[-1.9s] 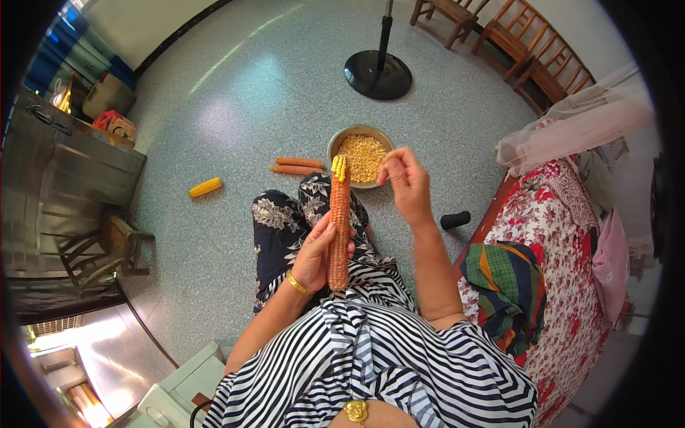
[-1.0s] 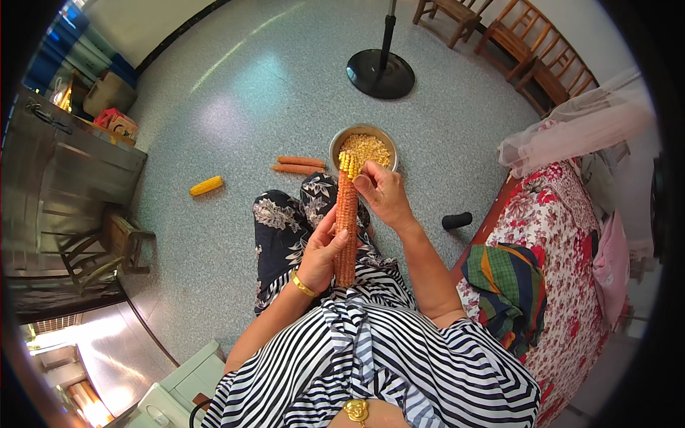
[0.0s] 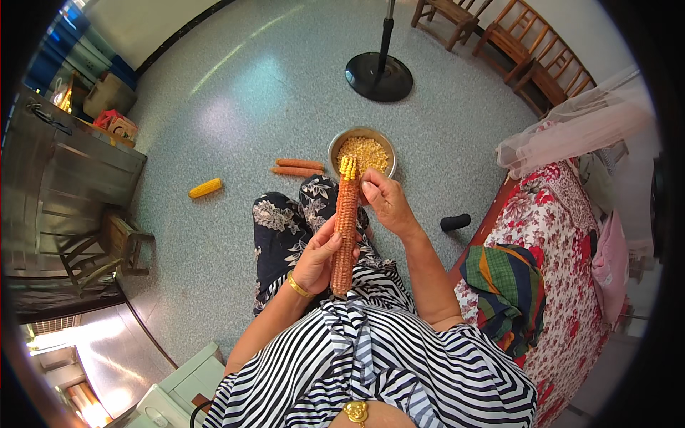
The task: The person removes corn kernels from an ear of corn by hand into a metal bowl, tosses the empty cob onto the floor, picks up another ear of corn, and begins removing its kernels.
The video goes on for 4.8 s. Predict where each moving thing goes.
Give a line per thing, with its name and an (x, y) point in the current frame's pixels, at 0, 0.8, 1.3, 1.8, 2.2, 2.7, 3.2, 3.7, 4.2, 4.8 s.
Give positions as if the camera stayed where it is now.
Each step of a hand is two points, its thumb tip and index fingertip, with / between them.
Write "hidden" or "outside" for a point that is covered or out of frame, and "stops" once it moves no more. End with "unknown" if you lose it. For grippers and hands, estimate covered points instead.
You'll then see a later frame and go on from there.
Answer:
left hand: (340, 235)/(349, 214) (343, 236)/(346, 210) (347, 238)/(349, 211) (348, 238)/(349, 211) (351, 236)/(343, 207) (354, 241)/(350, 211) (353, 238)/(349, 209) (352, 236)/(350, 208) (332, 226)/(334, 204) (339, 229)/(346, 215)
right hand: (364, 185)/(362, 189) (382, 160)/(376, 173) (364, 170)/(362, 184) (369, 169)/(361, 181) (382, 161)/(356, 182) (382, 162)/(359, 182) (385, 160)/(356, 178) (378, 163)/(366, 170) (388, 214)/(385, 212) (408, 152)/(395, 160)

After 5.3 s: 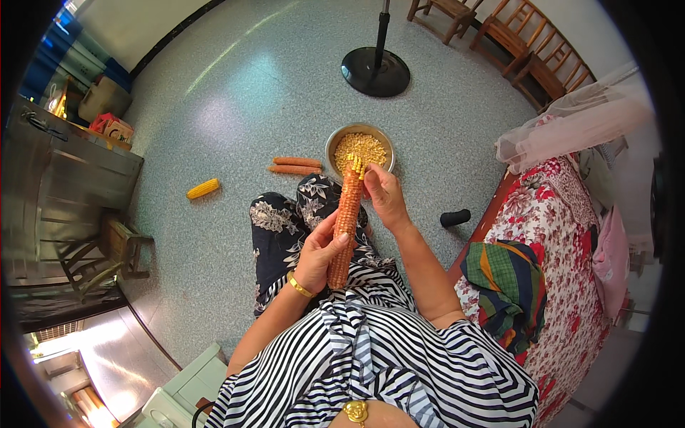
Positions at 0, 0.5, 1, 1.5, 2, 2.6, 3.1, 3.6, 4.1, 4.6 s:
left hand: (348, 235)/(345, 210) (343, 238)/(348, 215) (338, 238)/(346, 215) (342, 240)/(348, 216) (336, 240)/(346, 219) (340, 241)/(344, 213) (337, 243)/(347, 220) (337, 241)/(345, 217) (339, 245)/(349, 220) (331, 243)/(345, 217)
right hand: (369, 170)/(363, 185) (358, 176)/(364, 182) (383, 142)/(393, 137) (353, 176)/(371, 182) (363, 179)/(371, 177) (365, 168)/(372, 178) (359, 178)/(368, 178) (387, 148)/(393, 157) (357, 173)/(371, 179) (395, 152)/(404, 147)

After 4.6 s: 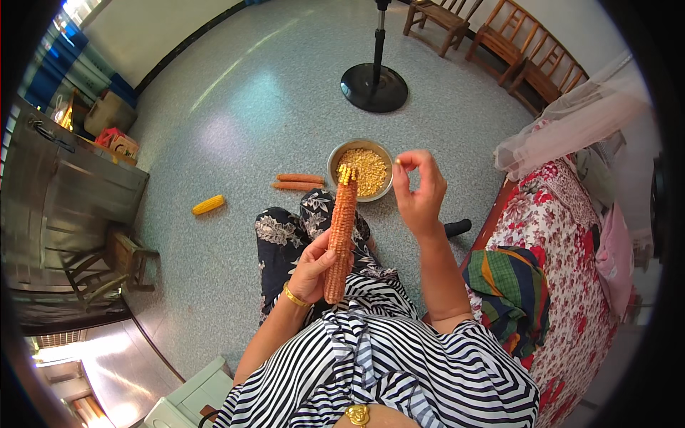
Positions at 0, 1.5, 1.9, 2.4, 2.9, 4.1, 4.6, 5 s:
reddish corn cob with a few kernels at its tip: (341, 233) (352, 235) (356, 242) (352, 239) (330, 235) (319, 181) (313, 168) (294, 166)
left hand: (334, 252)/(347, 227) (356, 256)/(349, 224) (355, 260)/(357, 232) (350, 255)/(354, 230) (328, 238)/(336, 228) (282, 198)/(271, 188) (194, 181)/(195, 185) (201, 190)/(201, 197)
right hand: (392, 164)/(400, 159) (376, 171)/(364, 180) (386, 169)/(363, 187) (387, 168)/(362, 185) (377, 166)/(363, 170) (337, 190)/(330, 187) (318, 163)/(319, 167) (309, 165)/(309, 162)

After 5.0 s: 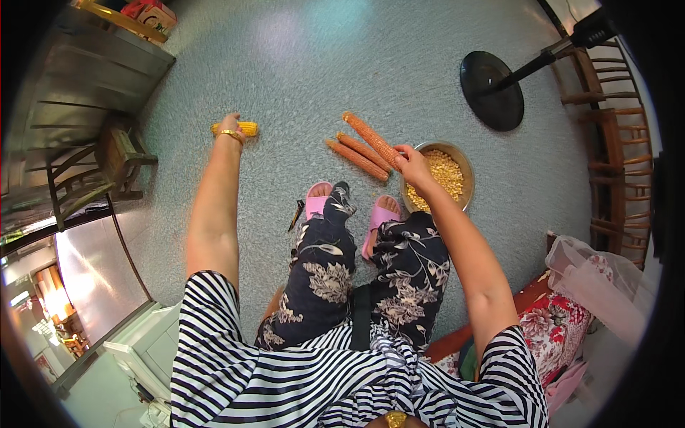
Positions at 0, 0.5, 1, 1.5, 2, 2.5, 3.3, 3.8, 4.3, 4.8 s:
reddish corn cob with a few kernels at its tip: (374, 140) (378, 147) (394, 96) stops
full yellow ear of corn: (236, 129) (236, 129) (236, 130) (236, 141) (284, 125) (381, 99) (501, 327) (466, 319) (443, 343) (430, 333)
left hand: (238, 112)/(234, 118) (263, 125)/(250, 127) (259, 131)/(248, 123) (247, 150)/(238, 155) (283, 137)/(291, 132) (362, 137)/(380, 108) (461, 302)/(482, 261) (437, 255)/(443, 249) (419, 266)/(425, 262) (418, 270)/(426, 262)
right hand: (396, 157)/(396, 149) (397, 156)/(396, 150) (402, 174)/(401, 161) (397, 191)/(395, 189) (407, 197)/(405, 194) (435, 180)/(424, 173) (477, 310)/(452, 290) (465, 313)/(445, 300) (456, 325)/(433, 304) (443, 308)/(422, 310)

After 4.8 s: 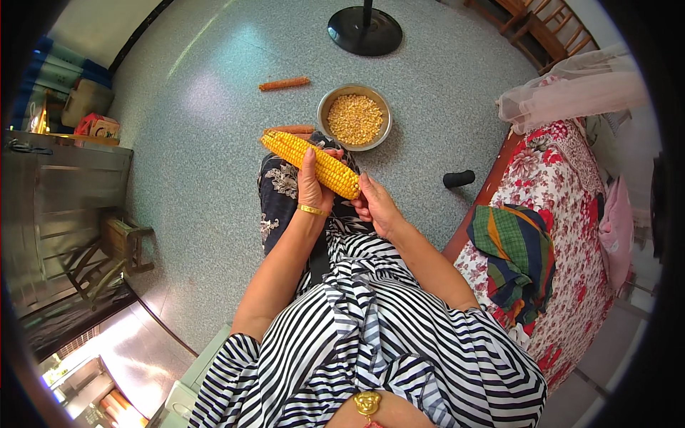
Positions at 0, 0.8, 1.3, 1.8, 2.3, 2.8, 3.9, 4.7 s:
right hand: (364, 173)/(353, 189) (357, 184)/(347, 193) (354, 192)/(340, 194) (360, 188)/(345, 200) (350, 192)/(344, 193) (360, 182)/(348, 200) (353, 187)/(347, 204) (363, 179)/(355, 198)

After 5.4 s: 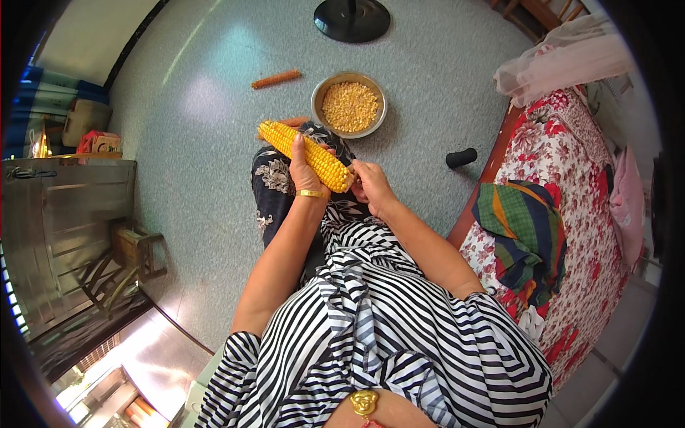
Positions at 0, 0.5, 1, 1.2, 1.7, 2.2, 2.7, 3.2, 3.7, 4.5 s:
full yellow ear of corn: (307, 156) (306, 151) (312, 152) (312, 151) (310, 151) (318, 150) (317, 147) (319, 147) (319, 144) (313, 146)
left hand: (296, 135)/(310, 139) (279, 139)/(306, 132) (283, 139)/(318, 136) (287, 140)/(319, 136) (288, 138)/(318, 134) (297, 135)/(325, 136) (301, 132)/(328, 137) (301, 131)/(326, 135) (305, 127)/(326, 133) (299, 134)/(317, 132)
right hand: (355, 161)/(346, 175) (377, 113)/(370, 113) (359, 155)/(347, 170) (351, 162)/(344, 180) (351, 171)/(342, 181) (359, 160)/(341, 177) (351, 173)/(340, 182) (360, 167)/(342, 176) (354, 176)/(338, 177) (362, 170)/(352, 174)

